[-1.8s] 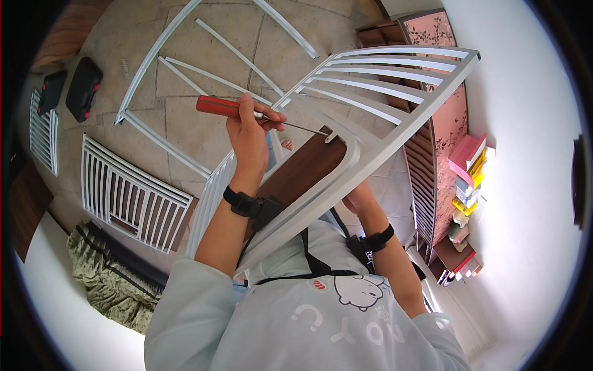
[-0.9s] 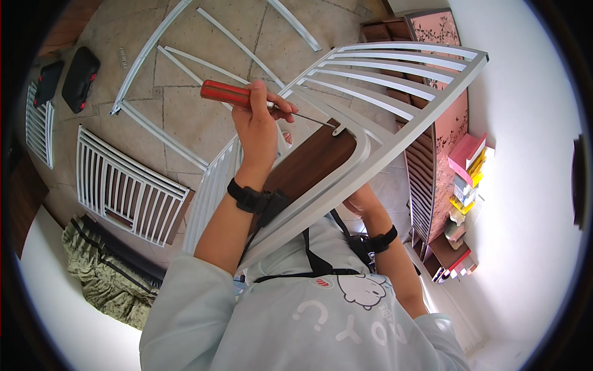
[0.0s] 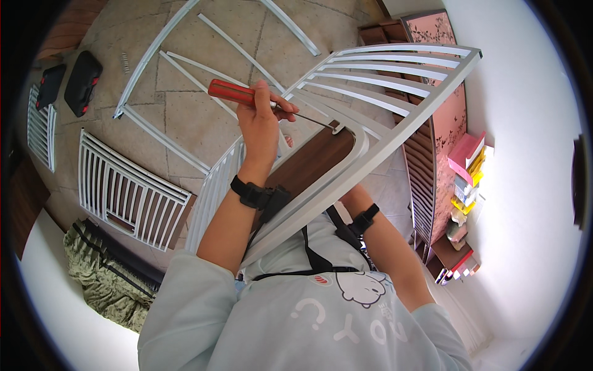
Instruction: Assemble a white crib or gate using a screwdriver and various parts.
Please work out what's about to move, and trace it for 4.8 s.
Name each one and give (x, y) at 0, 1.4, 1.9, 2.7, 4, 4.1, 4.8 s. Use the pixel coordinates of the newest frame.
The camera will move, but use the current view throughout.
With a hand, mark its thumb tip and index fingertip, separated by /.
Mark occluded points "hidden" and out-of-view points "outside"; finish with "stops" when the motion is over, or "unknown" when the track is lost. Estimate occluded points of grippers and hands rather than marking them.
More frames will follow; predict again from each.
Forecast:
red-handled screwdriver: (264, 101) (266, 91) (262, 93) (261, 92) (283, 69) stops
left hand: (260, 84)/(277, 100) (271, 72)/(284, 91) (262, 73)/(276, 92) (258, 73)/(274, 92) (284, 53)/(289, 64) (288, 55)/(289, 64) (298, 61)/(293, 65)

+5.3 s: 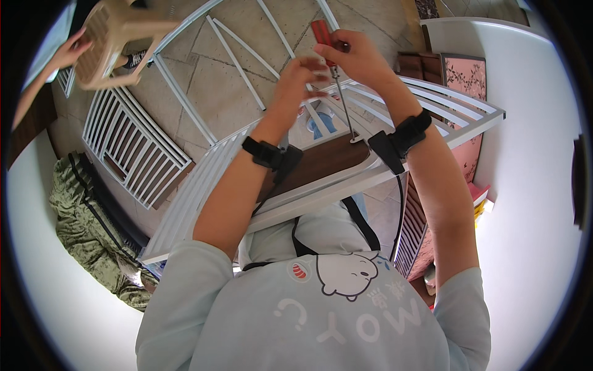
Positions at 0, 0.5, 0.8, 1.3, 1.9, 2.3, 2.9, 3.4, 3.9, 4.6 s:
red-handled screwdriver: (334, 70) (316, 68) (313, 67) (327, 64) (327, 65) (322, 66) (327, 62) (326, 60) (323, 62) (328, 58)
left hand: (317, 68)/(322, 64) (306, 36)/(312, 31) (310, 36)/(295, 38) (316, 26)/(321, 20) (315, 25)/(316, 25) (305, 26)/(309, 23) (308, 13)/(320, 18) (313, 16)/(308, 18) (315, 14)/(307, 16) (327, 15)/(309, 14)
right hand: (315, 51)/(326, 50) (301, 62)/(307, 64) (302, 78)/(313, 72) (310, 67)/(323, 65) (312, 53)/(316, 56) (305, 59)/(310, 65) (312, 54)/(314, 54) (309, 51)/(322, 54) (308, 50)/(316, 50) (315, 51)/(323, 43)

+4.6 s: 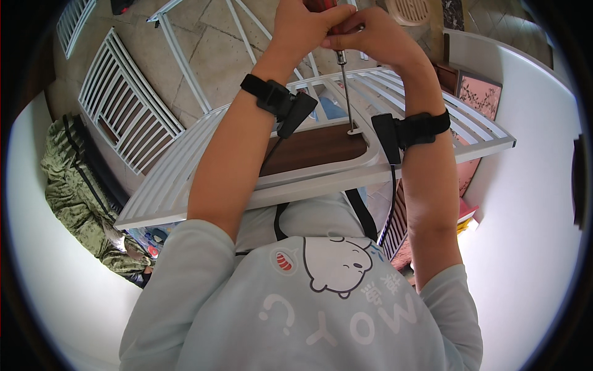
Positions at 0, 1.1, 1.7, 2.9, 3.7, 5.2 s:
red-handled screwdriver: (340, 52) (339, 54) (325, 55) (417, 198) (345, 160) (436, 203)
rounded brown wooden board: (308, 148) (308, 148) (308, 148) (308, 148) (314, 159) (459, 180)
left hand: (348, 6)/(328, 2) (349, 9)/(350, 5) (336, 19)/(319, 10) (345, 125)/(342, 120) (310, 112)/(307, 117) (245, 102)/(238, 104)
right hand: (327, 42)/(338, 35) (324, 60)/(326, 41) (317, 62)/(323, 41) (423, 181)/(424, 177) (342, 151)/(343, 144) (442, 199)/(439, 202)

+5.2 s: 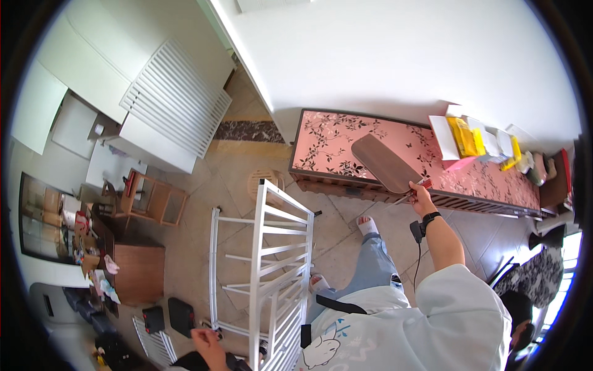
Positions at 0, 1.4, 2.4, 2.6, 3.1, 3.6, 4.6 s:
red-handled screwdriver: (414, 190) (400, 199) (324, 270) (275, 302) (240, 290) (248, 293) (260, 279)
white slatted metal bed panel: (281, 288) (281, 288) (281, 288) (281, 288) (274, 283) (280, 288) (283, 322)
rounded brown wooden board: (386, 164) (373, 166) (368, 159) (368, 159) (368, 159) hidden hidden
left hand: (207, 330)/(207, 332) (349, 184)/(344, 182) (330, 285)/(333, 285) (289, 305)/(275, 307) (266, 296)/(242, 301) (262, 301)/(254, 304) (270, 289)/(264, 289)
right hand: (410, 183)/(414, 186) (392, 196)/(393, 199) (326, 276)/(324, 272) (355, 212)/(341, 211) (346, 178)/(346, 180) (296, 164)/(297, 165) (285, 177)/(287, 177)

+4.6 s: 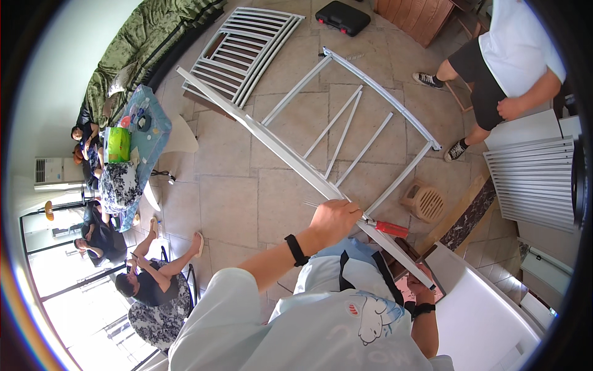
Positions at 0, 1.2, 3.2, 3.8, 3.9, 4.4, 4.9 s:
red-handled screwdriver: (369, 222) (317, 139) (384, 221) (414, 201) (420, 200) (415, 186) (262, 191)
white slatted metal bed panel: (301, 167) (314, 173) (315, 182) (311, 164) (307, 158) (321, 141) (326, 145)
beige plastic stool: (423, 202) (423, 202) (416, 209) (421, 210) (427, 212) (482, 249) (490, 324)
left hand: (352, 222)/(356, 217) (313, 146)/(302, 143) (383, 214)/(377, 214) (401, 195)/(398, 199) (409, 192)/(403, 197) (408, 189)/(394, 187) (253, 203)/(256, 203)
right hand: (421, 264)/(419, 266) (406, 264)/(409, 263) (408, 228)/(416, 217) (436, 210)/(444, 200) (446, 215)/(453, 206) (500, 271)/(504, 259) (497, 357)/(514, 327)

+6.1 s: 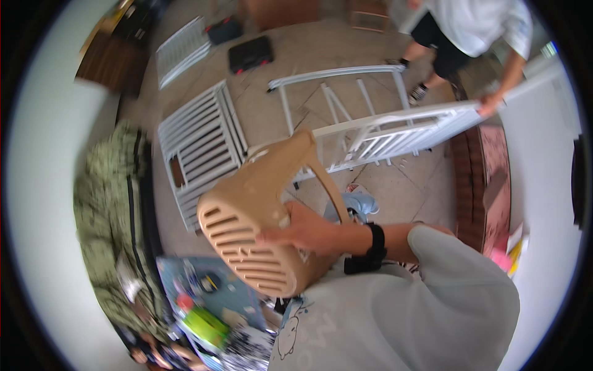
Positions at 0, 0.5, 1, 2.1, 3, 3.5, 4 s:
red-handled screwdriver: hidden (240, 127) hidden (246, 139) hidden hidden hidden
white slatted metal bed panel: (371, 139) (369, 137) (362, 130) (341, 140) (373, 135) stops
beige plastic stool: (269, 218) (401, 235) (403, 269) (334, 223) (408, 193) (440, 214) (474, 239)
left hand: outside (250, 151)/(239, 130) (282, 139)/(282, 124) (254, 152)/(246, 139) unknown
right hand: (263, 244)/(257, 229) (408, 237)/(400, 225) (416, 263)/(408, 262) (335, 229)/(342, 222) (408, 204)/(412, 196) (395, 184)/(390, 175) (480, 233)/(476, 227)

